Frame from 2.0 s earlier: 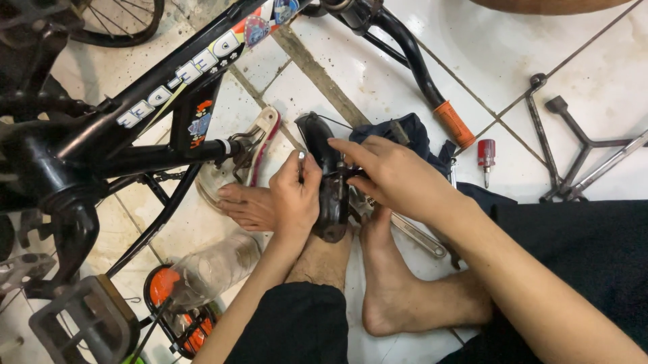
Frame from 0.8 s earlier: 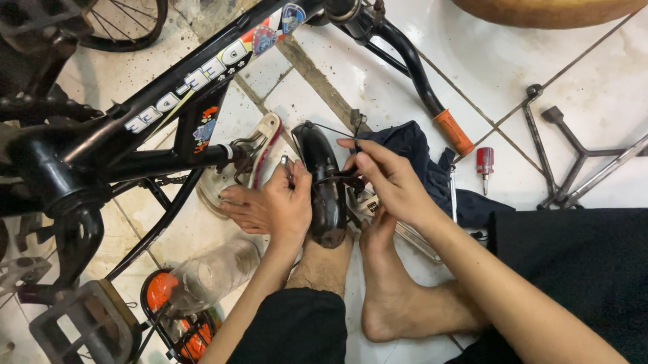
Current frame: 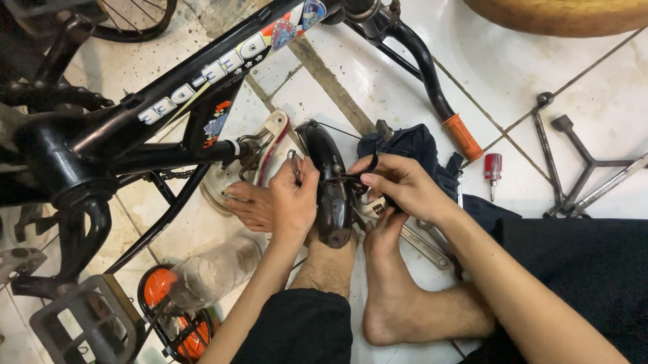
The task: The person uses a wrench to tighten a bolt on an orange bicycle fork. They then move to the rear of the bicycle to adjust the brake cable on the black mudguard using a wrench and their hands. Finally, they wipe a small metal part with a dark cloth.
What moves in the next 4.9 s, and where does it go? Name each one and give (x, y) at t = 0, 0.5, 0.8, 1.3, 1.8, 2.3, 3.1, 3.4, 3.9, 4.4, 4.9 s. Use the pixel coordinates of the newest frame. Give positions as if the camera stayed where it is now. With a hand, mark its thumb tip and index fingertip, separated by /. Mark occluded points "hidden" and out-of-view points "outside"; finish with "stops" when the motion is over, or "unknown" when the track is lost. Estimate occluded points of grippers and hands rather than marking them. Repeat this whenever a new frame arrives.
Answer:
left hand: (305, 159)/(302, 184) (310, 158)/(304, 183) (309, 160)/(305, 184) (306, 161)/(302, 185) (306, 159)/(300, 184) (307, 159)/(300, 184) (307, 161)/(299, 184) (302, 159)/(296, 184) (302, 162)/(296, 185) (298, 161)/(309, 179) (302, 164)/(320, 164)
right hand: (363, 177)/(355, 166) (362, 172)/(354, 160) (364, 172)/(358, 162) (355, 194)/(353, 167) (353, 187)/(348, 173) (358, 196)/(344, 173) (362, 169)/(348, 171) (354, 178)/(339, 187) (343, 200)/(338, 189) (348, 189)/(354, 181) (350, 187)/(360, 189)

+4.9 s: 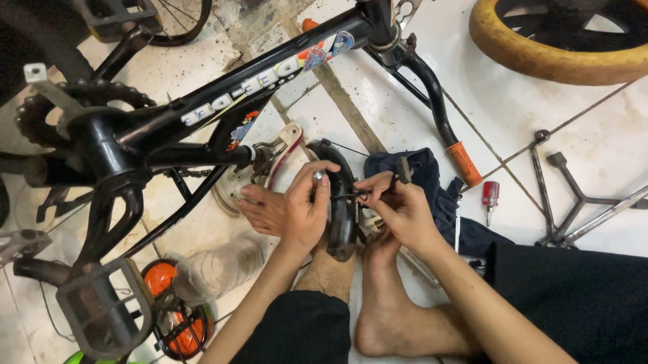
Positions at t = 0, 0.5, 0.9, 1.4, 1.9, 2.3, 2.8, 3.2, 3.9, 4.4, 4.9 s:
black mudguard with brake caliper: (341, 199) (344, 201) (343, 209) (320, 217) (314, 211) (313, 205) stops
small silver wrench: (315, 186) (306, 176) (308, 226) (288, 274) (271, 281) (262, 282) (287, 263) (288, 266) (258, 277) (259, 282) (258, 268)
small dark cloth: (420, 172) (420, 172) (420, 172) (420, 172) (420, 172) (420, 172) (419, 185) (435, 184) (292, 270) (253, 261) (250, 265)
small metal nut: hidden hidden hidden (307, 268) (285, 276) (278, 277) (291, 264) (301, 254) hidden hidden hidden
left hand: (323, 171)/(338, 174) (322, 163)/(333, 189) (323, 223)/(321, 233) (306, 274)/(302, 263) (280, 277)/(282, 275) (267, 276)/(275, 269) (299, 257)/(301, 251) (300, 258)/(303, 254) (268, 263)/(268, 256) (265, 269)/(264, 265) (264, 265)/(261, 252)
right hand: (362, 198)/(371, 200) (364, 198)/(376, 196) (352, 215)/(361, 215) (316, 249)/(331, 253) (302, 252)/(299, 224) (314, 257)/(315, 229) (398, 200)/(407, 166) (434, 177)/(431, 182) (277, 273)/(278, 263) (256, 282)/(242, 275) (255, 269)/(252, 263)

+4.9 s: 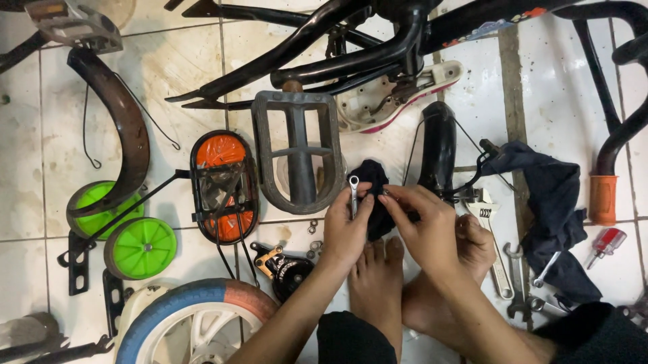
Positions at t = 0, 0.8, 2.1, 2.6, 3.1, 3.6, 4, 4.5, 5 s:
small silver wrench: (353, 197) (364, 211) hidden hidden (352, 241) stops
small dark cloth: (372, 190) (374, 174) stops
clear plastic jar: (322, 174) (322, 174) (354, 211) (381, 207) (357, 199) (343, 194) (332, 207) (329, 211) (334, 216)
small yellowish sponge: hidden hidden hidden hidden hidden hidden hidden (325, 223) (337, 213)
left hand: (373, 196)/(369, 182) (371, 214)/(366, 183) (330, 197)/(345, 174) (371, 185)/(385, 183) (357, 158)/(367, 167) (352, 156)/(361, 157) (338, 173)/(347, 170) (316, 177)/(323, 165) (318, 198)/(321, 183)
right hand: (383, 197)/(383, 189) (371, 199)/(371, 198) (362, 242)/(360, 228) (395, 255)/(370, 245) (338, 197)/(338, 206) (322, 197)/(322, 206) (337, 208)/(337, 219) (333, 228)/(322, 215) (340, 222)/(330, 200)

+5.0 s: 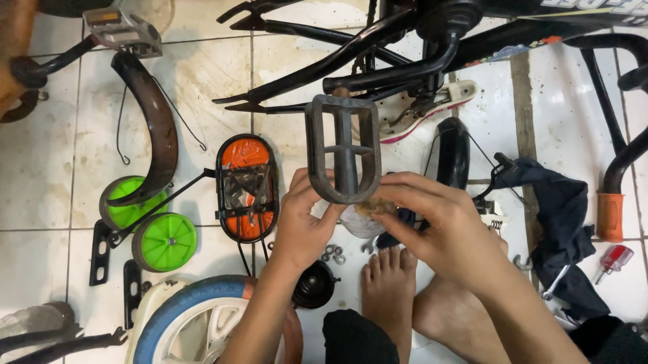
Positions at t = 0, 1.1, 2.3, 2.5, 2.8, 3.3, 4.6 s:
small yellowish sponge: (375, 207) (375, 204) (374, 201) (380, 191) (385, 187) (382, 193) (380, 202)
left hand: (347, 198)/(352, 184) (359, 209)/(344, 191) (363, 206)/(349, 193) (359, 204)/(351, 190) (363, 203)/(358, 194) (362, 204)/(356, 191) (354, 204)/(348, 196)
right hand: (375, 217)/(367, 196) (369, 201)/(365, 190) (361, 202)/(360, 199) (361, 206)/(372, 208) (371, 198)/(367, 194) (362, 195)/(356, 191) (369, 206)/(364, 200)

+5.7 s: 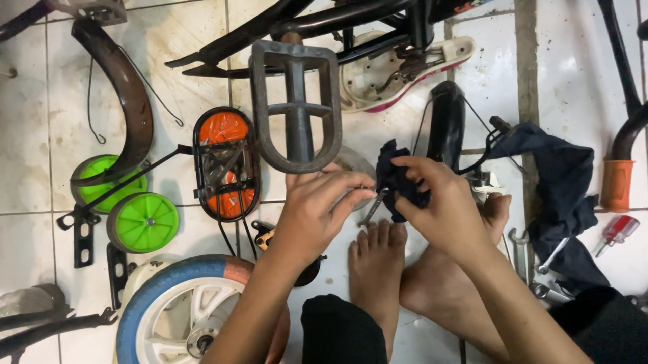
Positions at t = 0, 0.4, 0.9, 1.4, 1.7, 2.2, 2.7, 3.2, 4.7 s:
small dark cloth: (399, 180) (433, 187) (453, 200) (510, 234) (508, 237) (492, 238) (483, 244) (480, 242) (475, 240)
small metal nut: (381, 193) (419, 203) (472, 212) hidden hidden hidden (469, 232) (474, 231) (469, 226)
left hand: (372, 193)/(374, 186) (422, 205)/(424, 196) (480, 213)/(475, 199) (506, 238)/(488, 224) (517, 251)/(494, 238) (481, 237)/(472, 224) (474, 240)/(467, 229) (477, 236)/(474, 223) (478, 234)/(470, 223)
right hand: (397, 198)/(397, 161) (451, 191)/(462, 146) (472, 216)/(473, 179) (493, 241)/(489, 225) (498, 256)/(491, 243) (491, 234)/(484, 223) (481, 238)/(467, 234) (471, 232)/(462, 218) (471, 233)/(471, 226)

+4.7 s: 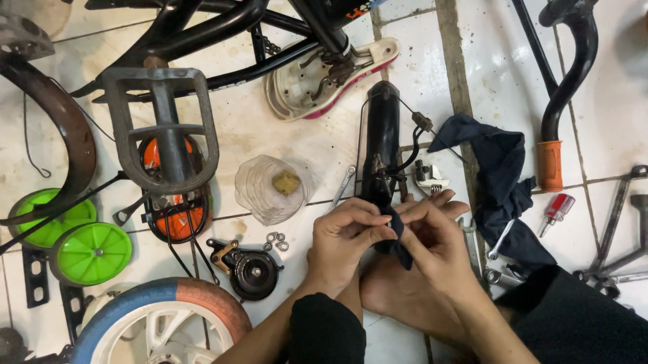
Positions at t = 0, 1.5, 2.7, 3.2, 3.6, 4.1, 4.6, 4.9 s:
small dark cloth: (393, 235) (385, 234) (385, 242) (375, 241) (366, 240) (368, 237) (355, 239) (341, 239)
left hand: (398, 229)/(390, 219) (389, 229)/(385, 218) (375, 226)/(377, 225) (362, 222)/(365, 214) (349, 218)/(353, 214) (350, 220)/(358, 213) (342, 230)/(349, 222) (330, 236)/(335, 225)
right hand: (395, 228)/(396, 221) (395, 225)/(394, 221) (396, 229)/(387, 216) (389, 220)/(380, 210) (380, 218)/(372, 211) (383, 222)/(376, 207) (363, 227)/(355, 224) (351, 232)/(347, 229)

